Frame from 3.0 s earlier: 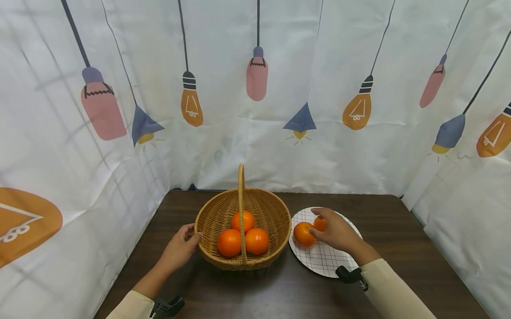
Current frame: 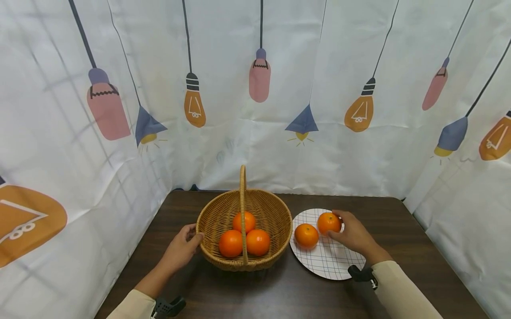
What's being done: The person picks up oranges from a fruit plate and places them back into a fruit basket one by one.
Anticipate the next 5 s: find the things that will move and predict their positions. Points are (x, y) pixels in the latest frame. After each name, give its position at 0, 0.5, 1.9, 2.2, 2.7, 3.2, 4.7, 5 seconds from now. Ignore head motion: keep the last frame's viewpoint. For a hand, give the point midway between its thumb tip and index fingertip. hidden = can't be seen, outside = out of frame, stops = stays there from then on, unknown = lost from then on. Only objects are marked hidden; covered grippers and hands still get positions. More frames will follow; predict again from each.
orange: (329, 224) (325, 216) (302, 208) (299, 207) (294, 205) (285, 207) (262, 223) (262, 223)
right hand: (324, 225) (322, 217) (296, 208) (293, 208) (287, 206) (278, 207) (284, 215) (290, 218)

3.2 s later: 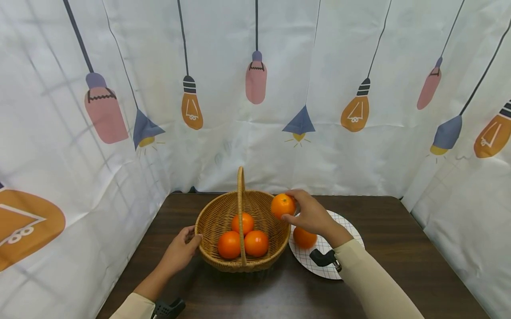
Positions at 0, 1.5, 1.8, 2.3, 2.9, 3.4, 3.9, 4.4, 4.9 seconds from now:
orange: (283, 207) (260, 223) stops
orange: (304, 237) (304, 237) (304, 237) (304, 237) (304, 237) (304, 237) (305, 236) (307, 229) (303, 218)
right hand: (276, 208) (282, 215) (288, 218) (296, 224) (300, 232) (299, 235) (300, 237) (302, 230) (297, 219)

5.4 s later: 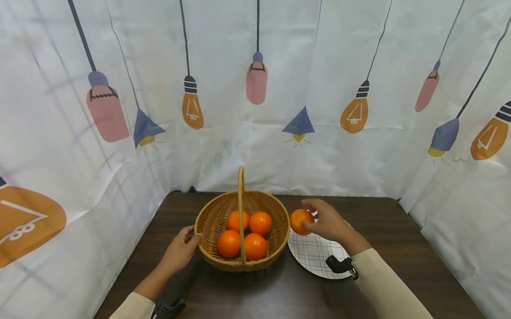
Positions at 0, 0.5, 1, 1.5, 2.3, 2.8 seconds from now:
orange: (301, 222) (305, 241) (308, 239) (309, 223) (284, 213) (274, 224)
right hand: (294, 217) (294, 242) (299, 241) (300, 223) (275, 213) (269, 220)

